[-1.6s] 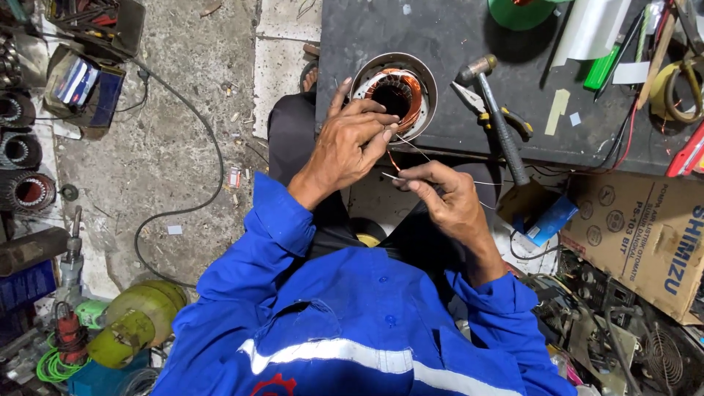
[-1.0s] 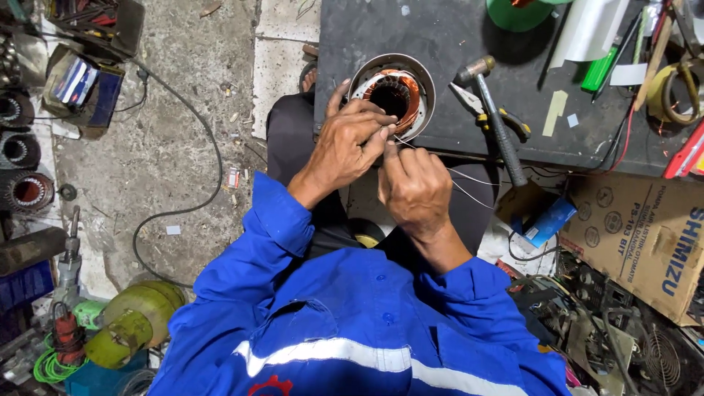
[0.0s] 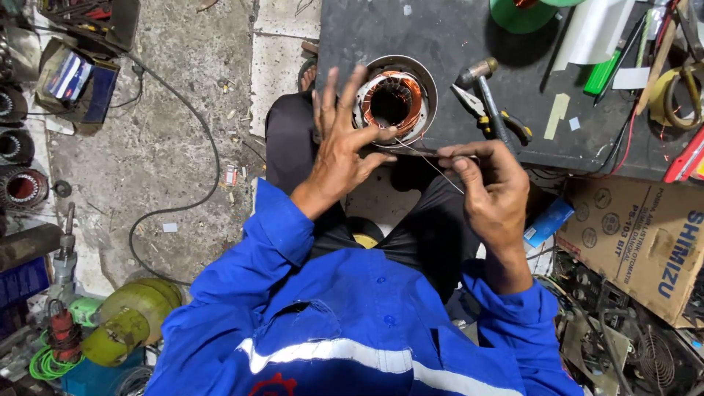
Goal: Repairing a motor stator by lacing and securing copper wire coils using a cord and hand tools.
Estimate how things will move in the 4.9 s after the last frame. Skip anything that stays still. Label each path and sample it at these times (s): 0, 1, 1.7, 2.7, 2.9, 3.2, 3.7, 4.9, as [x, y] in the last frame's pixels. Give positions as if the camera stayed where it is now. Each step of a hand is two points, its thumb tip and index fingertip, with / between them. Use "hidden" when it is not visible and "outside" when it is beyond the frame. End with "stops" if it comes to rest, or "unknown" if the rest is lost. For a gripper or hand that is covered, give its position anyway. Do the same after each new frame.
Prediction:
motor stator with copper coils: [394, 99] [394, 123] [398, 130] [402, 130] [403, 131] [403, 134] [401, 132] [403, 117]
white lacing cord: [436, 167] [433, 163] [467, 182] [456, 187] [457, 187] [457, 189] [454, 190] [488, 187]
left hand: [396, 158]/[393, 139] [395, 169]/[400, 161] [393, 172]/[401, 169] [398, 176]/[403, 170] [398, 176]/[405, 172] [399, 177]/[407, 173] [396, 176]/[404, 171] [396, 171]/[392, 172]
right hand: [457, 157]/[454, 157] [439, 155]/[437, 155] [425, 181]/[421, 177] [414, 208]/[409, 202] [401, 220]/[404, 204] [399, 226]/[402, 203] [408, 205]/[408, 195] [410, 154]/[406, 150]

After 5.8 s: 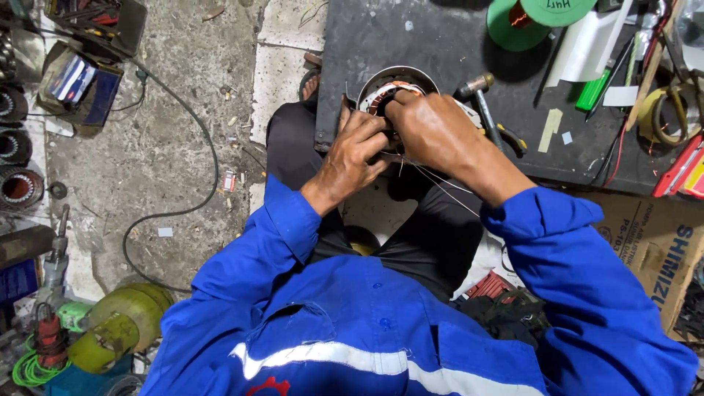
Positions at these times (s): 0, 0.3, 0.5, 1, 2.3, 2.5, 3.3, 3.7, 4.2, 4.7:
white lacing cord: [445, 189] [455, 199] [444, 184] hidden [448, 155] [440, 160] [440, 177] [439, 179] [459, 166] [425, 145]
left hand: [393, 155]/[383, 149] [396, 152]/[385, 147] [390, 162]/[388, 145] [383, 160]/[394, 147] [391, 144]/[389, 142] [398, 142]/[390, 139] [405, 170]/[402, 137] [406, 157]/[407, 138] [406, 157]/[404, 144] [405, 156]/[404, 145]
right hand: [402, 120]/[401, 122] [413, 123]/[403, 118] [523, 58]/[508, 60] unknown

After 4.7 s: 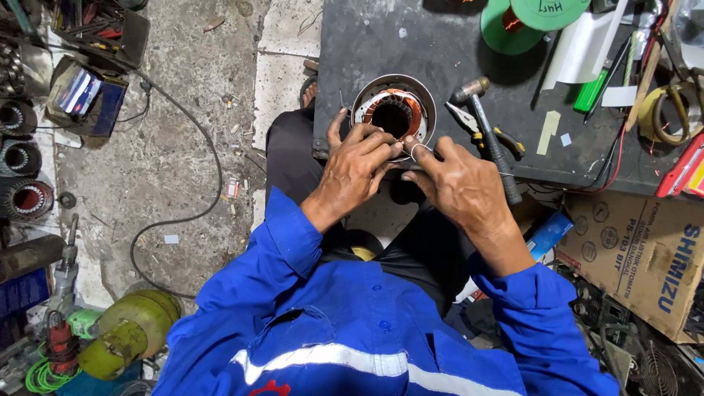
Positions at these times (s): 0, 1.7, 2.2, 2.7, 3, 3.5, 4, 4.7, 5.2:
motor stator with copper coils: [394, 116] [397, 118] [398, 117] [399, 115] [398, 114] [398, 111] [398, 112] [396, 119] [404, 141]
white lacing cord: [419, 151] [526, 222] [513, 227] [501, 232] [432, 178] [476, 200] [422, 176] [437, 156] [421, 181]
left hand: [400, 162]/[398, 151] [396, 164]/[403, 150] [400, 166]/[402, 154] [395, 164]/[396, 154] [392, 153]/[392, 153] [394, 146]/[387, 154] [397, 162]/[392, 152] [387, 163]/[390, 160] [394, 190]/[403, 181]
right hand: [411, 172]/[409, 143] [665, 308]/[676, 302] unknown

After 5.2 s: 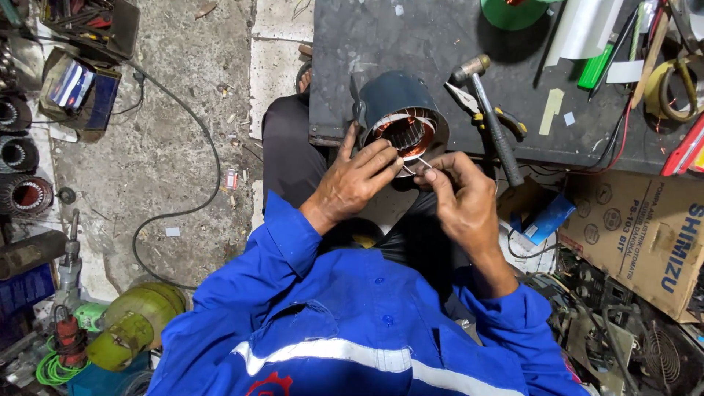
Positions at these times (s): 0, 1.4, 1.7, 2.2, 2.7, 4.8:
motor stator with copper coils: [401, 122] [401, 123] [401, 122] [402, 122] [400, 112] [395, 93]
white lacing cord: [419, 163] [449, 182] [458, 181] [485, 180] [405, 179] hidden
left hand: [392, 173]/[401, 165] [394, 173]/[404, 165] [392, 173]/[402, 163] [392, 173]/[403, 163] [392, 172]/[389, 171] [381, 143]/[394, 131]
right hand: [425, 167]/[423, 167] [410, 188]/[407, 186] [413, 183]/[411, 181] [406, 184]/[411, 165] [401, 154]/[399, 141] unknown

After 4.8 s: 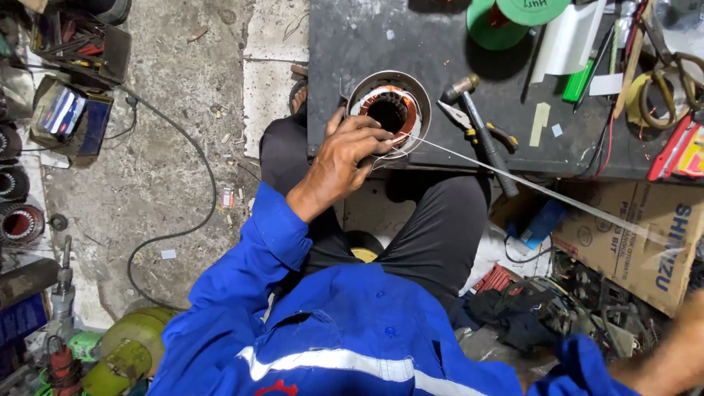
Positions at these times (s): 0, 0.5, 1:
white lacing cord: hidden [397, 154] [518, 144]

